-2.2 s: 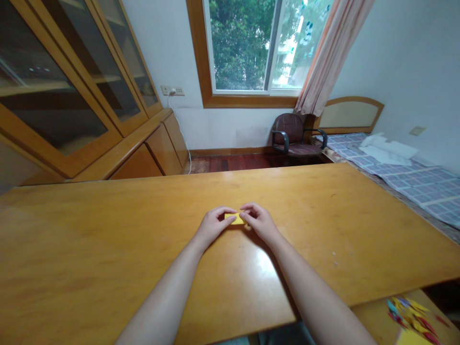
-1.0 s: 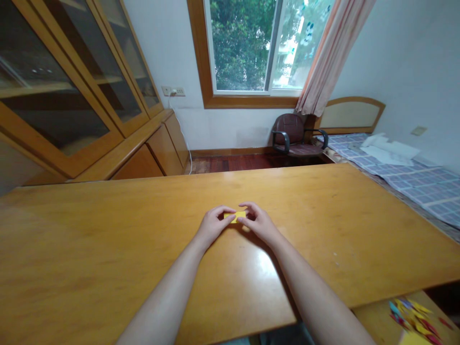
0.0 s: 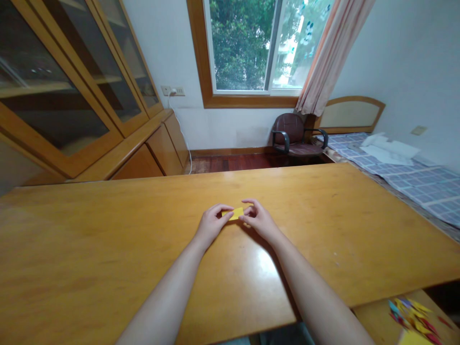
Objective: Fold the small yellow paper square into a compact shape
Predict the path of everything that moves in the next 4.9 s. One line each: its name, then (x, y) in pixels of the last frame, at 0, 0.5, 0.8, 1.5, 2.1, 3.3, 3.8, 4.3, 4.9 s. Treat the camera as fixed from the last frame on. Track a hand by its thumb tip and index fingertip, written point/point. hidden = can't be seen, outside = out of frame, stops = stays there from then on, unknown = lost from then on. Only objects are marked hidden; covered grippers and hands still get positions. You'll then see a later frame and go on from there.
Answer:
left hand: (232, 213)/(233, 211) (231, 213)/(232, 209) (234, 214)/(234, 208) (234, 216)/(232, 204) (232, 213)/(229, 203) (234, 218)/(235, 207) (232, 213)/(230, 203) stops

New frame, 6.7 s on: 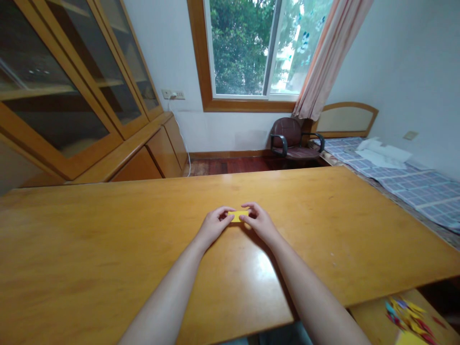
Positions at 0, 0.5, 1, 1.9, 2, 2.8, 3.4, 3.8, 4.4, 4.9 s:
right hand: (242, 217)/(242, 208) (242, 215)/(244, 207) (242, 216)/(244, 208) (240, 216)/(240, 218) (240, 217)/(239, 219) (243, 215)/(243, 218) (242, 216)/(242, 219) (239, 219)/(238, 220) (244, 214)/(244, 217) (241, 214)/(241, 215)

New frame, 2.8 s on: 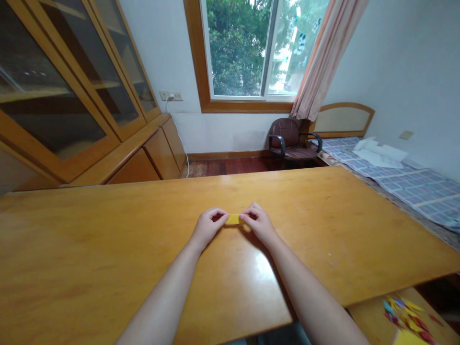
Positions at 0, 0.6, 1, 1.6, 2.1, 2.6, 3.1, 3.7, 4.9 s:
right hand: (241, 216)/(241, 219) (240, 217)/(240, 220) (237, 220)/(236, 222) (242, 215)/(242, 219) (239, 216)/(239, 216) (241, 216)/(242, 221) (248, 209)/(248, 214) (240, 217)/(239, 217) (239, 216)/(239, 213)

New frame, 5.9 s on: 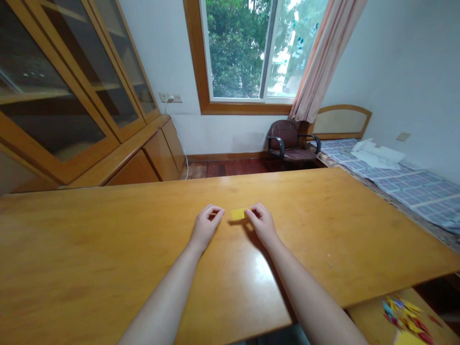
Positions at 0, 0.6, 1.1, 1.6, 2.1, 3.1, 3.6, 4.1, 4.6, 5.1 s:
small yellow paper square: (239, 214) (234, 220) (235, 223) (234, 224) (236, 217) (237, 215) (236, 216) (236, 217) (233, 213) (234, 213)
left hand: (223, 212)/(223, 215) (231, 218)/(230, 221) (231, 220)/(232, 224) (232, 220)/(232, 224) (228, 215)/(227, 219) (224, 213)/(224, 217) (233, 223)/(234, 209) (235, 223)/(236, 212) (233, 220)/(232, 210) (234, 220)/(232, 210)
right hand: (248, 210)/(248, 216) (241, 215)/(241, 219) (239, 219)/(237, 222) (238, 221)/(236, 223) (246, 212)/(244, 214) (247, 211)/(247, 216) (246, 212)/(246, 218) (246, 212)/(245, 219) (240, 217)/(239, 218) (240, 216)/(239, 218)

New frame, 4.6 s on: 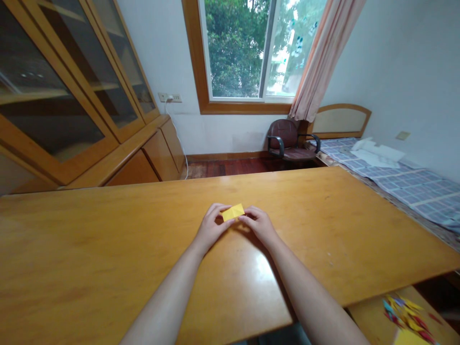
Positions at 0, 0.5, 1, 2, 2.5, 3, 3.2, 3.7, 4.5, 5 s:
left hand: (233, 219)/(231, 210) (234, 220)/(231, 210) (234, 221)/(232, 211) (234, 220)/(233, 211) (234, 220)/(233, 211) (234, 220)/(233, 211) (234, 219)/(233, 210) (230, 215)/(234, 212) (232, 218)/(232, 219) (229, 215)/(227, 220)

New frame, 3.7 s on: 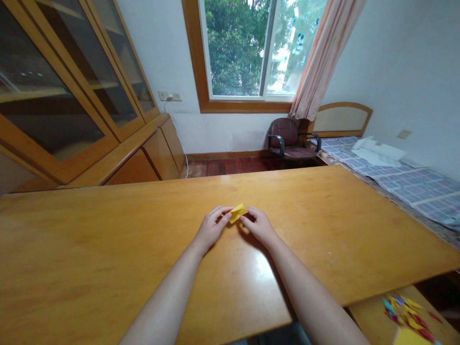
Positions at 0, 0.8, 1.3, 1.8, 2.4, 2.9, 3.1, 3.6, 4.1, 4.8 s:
small yellow paper square: (238, 212) (234, 219) (235, 214) (234, 213) (235, 213) (238, 217) (238, 217) (231, 218) (230, 218) (233, 221)
left hand: (230, 214)/(234, 211) (232, 217)/(233, 219) (229, 214)/(227, 219) (227, 214)/(227, 210) (222, 209)/(227, 209) (235, 221)/(235, 212) (235, 221)/(236, 213) (233, 224)/(235, 213) (233, 224)/(235, 215) (233, 219)/(234, 221)

